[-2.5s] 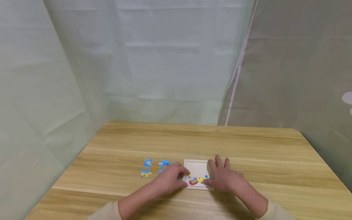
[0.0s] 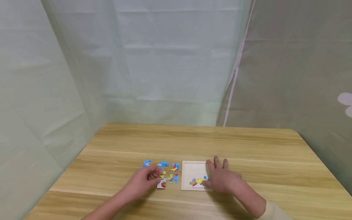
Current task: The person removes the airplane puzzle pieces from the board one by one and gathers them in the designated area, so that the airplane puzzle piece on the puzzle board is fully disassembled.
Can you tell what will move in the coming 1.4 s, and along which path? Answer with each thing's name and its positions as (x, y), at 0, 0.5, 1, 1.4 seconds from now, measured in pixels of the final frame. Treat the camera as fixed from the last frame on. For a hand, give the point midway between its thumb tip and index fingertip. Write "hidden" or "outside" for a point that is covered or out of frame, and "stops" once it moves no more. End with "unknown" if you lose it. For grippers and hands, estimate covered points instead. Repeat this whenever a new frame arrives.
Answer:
white and red corner puzzle piece: (162, 183) (149, 187) (140, 188) (140, 189)
left hand: (155, 179) (143, 183) (133, 184) (134, 183)

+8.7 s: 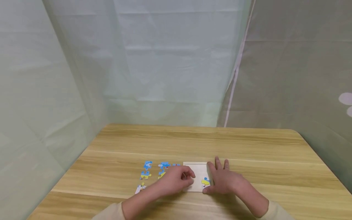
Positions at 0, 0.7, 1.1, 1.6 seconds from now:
left hand: (187, 181) (198, 184) stops

